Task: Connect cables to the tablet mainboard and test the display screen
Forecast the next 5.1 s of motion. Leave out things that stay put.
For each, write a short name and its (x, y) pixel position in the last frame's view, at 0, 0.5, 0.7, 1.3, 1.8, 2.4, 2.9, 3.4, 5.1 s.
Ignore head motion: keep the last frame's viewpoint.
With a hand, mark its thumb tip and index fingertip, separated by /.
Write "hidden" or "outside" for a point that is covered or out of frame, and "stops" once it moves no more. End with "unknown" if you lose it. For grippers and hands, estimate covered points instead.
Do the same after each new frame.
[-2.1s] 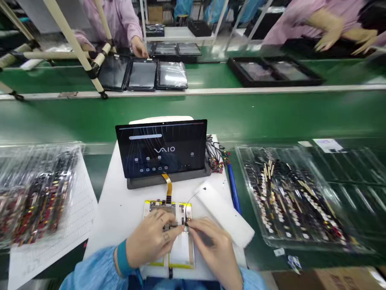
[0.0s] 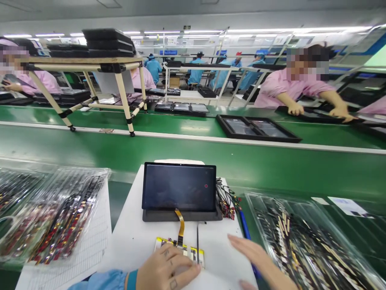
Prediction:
white foam block: (211, 283) (214, 288) (212, 289) outside outside outside outside outside (204, 266)
left hand: (189, 279)/(199, 266) (186, 285)/(197, 274) (187, 287)/(198, 277) outside/(199, 279) (188, 289)/(200, 278) outside/(201, 276) outside/(200, 273) outside/(201, 273) (187, 268)/(196, 255)
right hand: (242, 268)/(233, 237) (214, 222)/(209, 208) (193, 228)/(189, 209) (194, 227)/(189, 209) (205, 228)/(202, 210) (208, 227)/(203, 210) (214, 224)/(209, 210) (208, 224)/(205, 209) (246, 223)/(246, 209)

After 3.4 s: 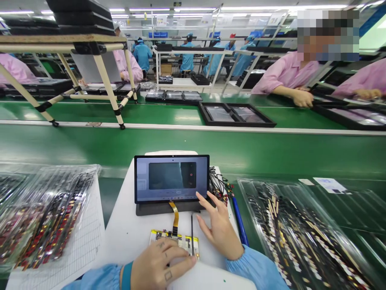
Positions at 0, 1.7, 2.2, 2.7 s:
white foam block: (217, 279) (199, 251) (197, 256) (190, 243)
left hand: outside/(196, 259) (183, 254)/(191, 242) (182, 266)/(188, 238) (172, 250)/(182, 225)
right hand: (201, 213)/(198, 198) (238, 208)/(238, 195) unknown

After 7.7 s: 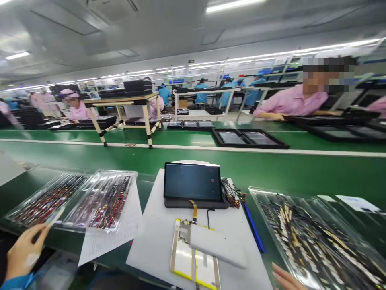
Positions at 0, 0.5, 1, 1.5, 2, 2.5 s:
white tape roll: hidden (30, 224) (175, 256) (182, 271) (177, 284) (167, 270)

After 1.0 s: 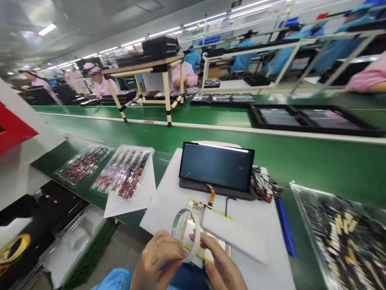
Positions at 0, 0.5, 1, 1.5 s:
white tape roll: (186, 235) (192, 250) (185, 258) (176, 244)
left hand: (182, 262)/(188, 263) (195, 273)/(198, 281) (191, 276)/outside (183, 254)/(186, 265)

